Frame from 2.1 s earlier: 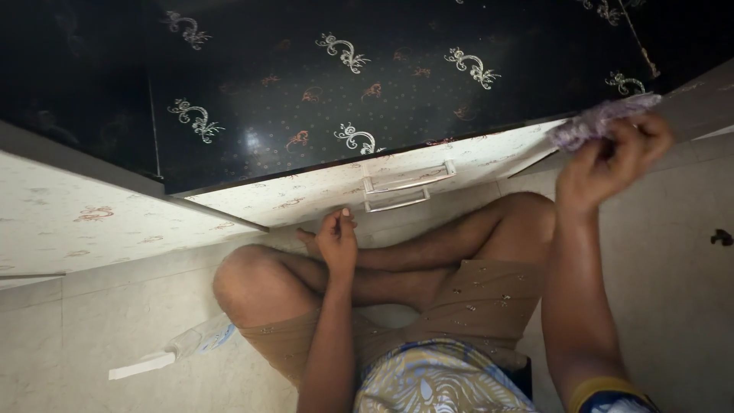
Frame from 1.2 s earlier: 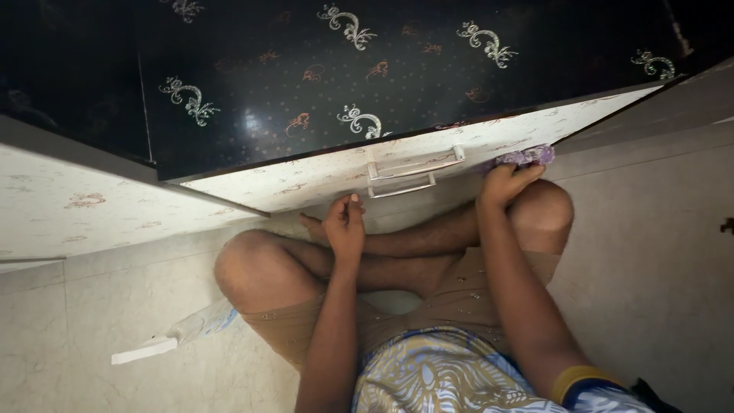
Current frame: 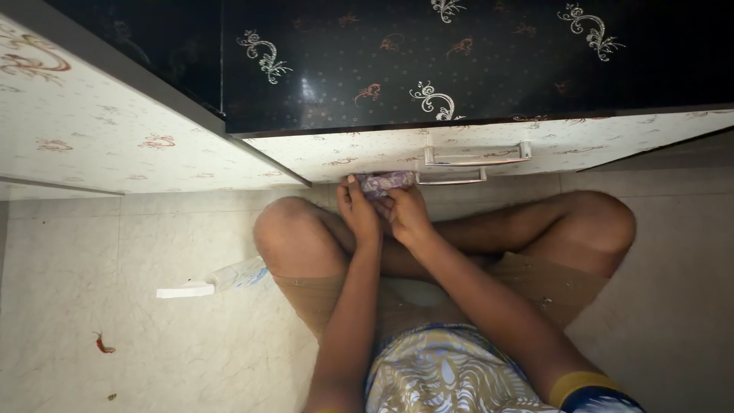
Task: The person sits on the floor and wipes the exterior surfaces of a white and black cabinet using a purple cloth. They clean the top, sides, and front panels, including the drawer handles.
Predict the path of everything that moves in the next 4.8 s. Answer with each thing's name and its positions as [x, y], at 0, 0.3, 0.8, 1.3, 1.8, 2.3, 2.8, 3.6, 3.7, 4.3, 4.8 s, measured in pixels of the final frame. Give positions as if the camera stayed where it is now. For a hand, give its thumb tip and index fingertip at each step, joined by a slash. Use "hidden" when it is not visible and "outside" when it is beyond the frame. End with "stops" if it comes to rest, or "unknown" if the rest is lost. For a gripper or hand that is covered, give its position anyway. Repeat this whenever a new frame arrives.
purple cloth: [385, 182] [397, 176] [539, 167] [629, 135] [481, 133] [342, 147] [314, 179] [267, 172] [240, 163] [275, 184] [312, 190]
left hand: [350, 180]/[359, 180] [359, 177]/[369, 184] [373, 178]/[384, 180] [378, 179]/[386, 181] [373, 178]/[383, 181] [356, 179]/[365, 181] [333, 194]/[337, 182] [320, 186]/[347, 176] [318, 188]/[346, 178] [412, 204]/[409, 200] [429, 221]/[420, 212]
right hand: [388, 189]/[389, 175] [410, 181]/[411, 172] [551, 166]/[559, 153] [620, 138]/[654, 127] [474, 151]/[487, 136] [350, 165]/[346, 150] [303, 204]/[290, 189] [283, 187]/[276, 187] [250, 180]/[245, 181] [271, 208]/[261, 201] [313, 214]/[310, 205]

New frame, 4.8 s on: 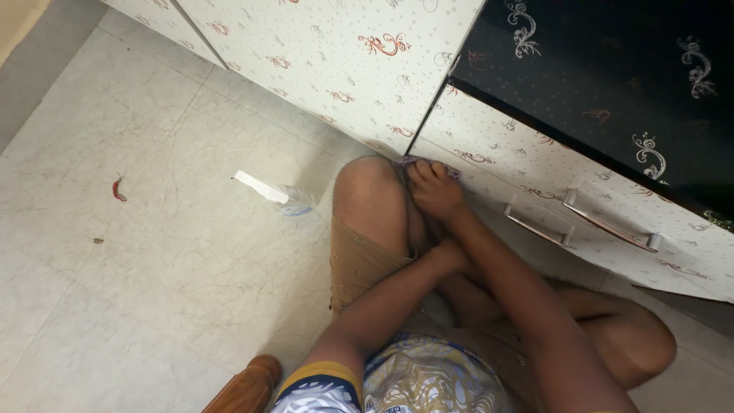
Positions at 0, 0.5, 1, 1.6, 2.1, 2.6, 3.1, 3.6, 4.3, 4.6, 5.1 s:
purple cloth: [429, 168] [461, 185] [493, 167] [525, 166] [480, 186] [504, 210] [521, 202] [533, 206] [594, 248] [557, 221] [558, 215]
left hand: [496, 257]/[487, 244] [493, 267]/[486, 251] [494, 269]/[485, 251] [476, 186]/[473, 189] [459, 179]/[466, 184] [486, 191]/[485, 197] [474, 186]/[484, 196] [467, 182]/[477, 193] [470, 185]/[478, 195] stops
right hand: [416, 187]/[416, 178] [450, 206]/[450, 196] [480, 183]/[478, 175] [518, 184]/[519, 184] [470, 206]/[469, 199] [481, 221]/[482, 220] [531, 210]/[517, 218] [516, 212]/[519, 224] [583, 246]/[585, 260] [552, 224]/[554, 241] [550, 216]/[567, 214]

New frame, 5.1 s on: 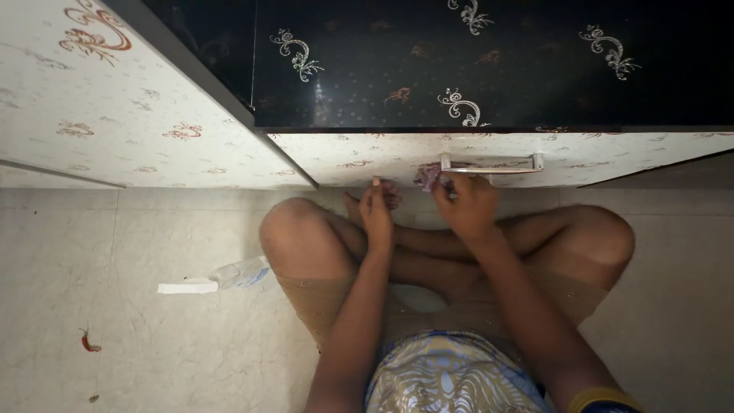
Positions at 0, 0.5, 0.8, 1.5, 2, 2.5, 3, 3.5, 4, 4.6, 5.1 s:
purple cloth: [442, 177] [556, 181] [617, 179] [619, 140] outside [670, 177] [610, 190] [566, 197] [614, 185] outside [520, 96]
left hand: [375, 182]/[391, 187] [378, 185]/[391, 189] [381, 184]/[393, 189] [390, 185]/[400, 188] [415, 195]/[414, 190] [420, 198]/[418, 191] [421, 198]/[419, 191] [422, 196]/[418, 189] stops
right hand: [438, 180]/[447, 173] [542, 186]/[555, 176] [603, 183]/[634, 172] [598, 152]/[645, 126] [702, 164]/outside [647, 186]/[688, 168] [590, 197]/[618, 189] [560, 198]/[560, 193] [602, 185]/[623, 176] [724, 127]/[722, 88] [475, 122]/[472, 87]

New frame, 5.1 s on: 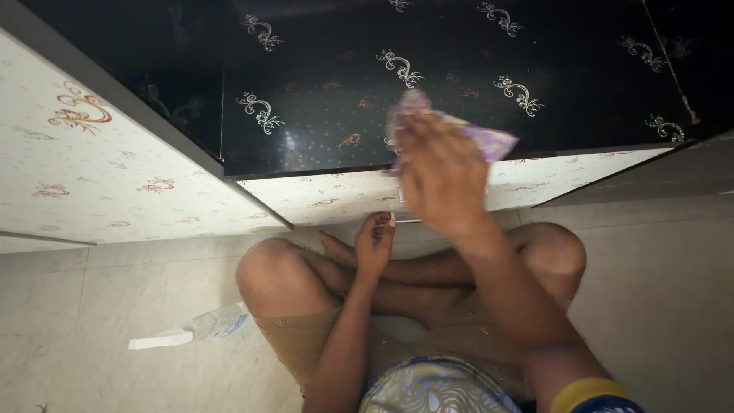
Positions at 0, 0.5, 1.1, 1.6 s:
purple cloth: [445, 133] [471, 129] [586, 98] [381, 124]
left hand: [393, 221]/[389, 215] [395, 225]/[388, 217] [370, 232]/[364, 227] [306, 267]/[295, 262]
right hand: [411, 158]/[404, 129] [446, 151]/[433, 132] [582, 120]/[574, 100] [370, 154]/[370, 125]

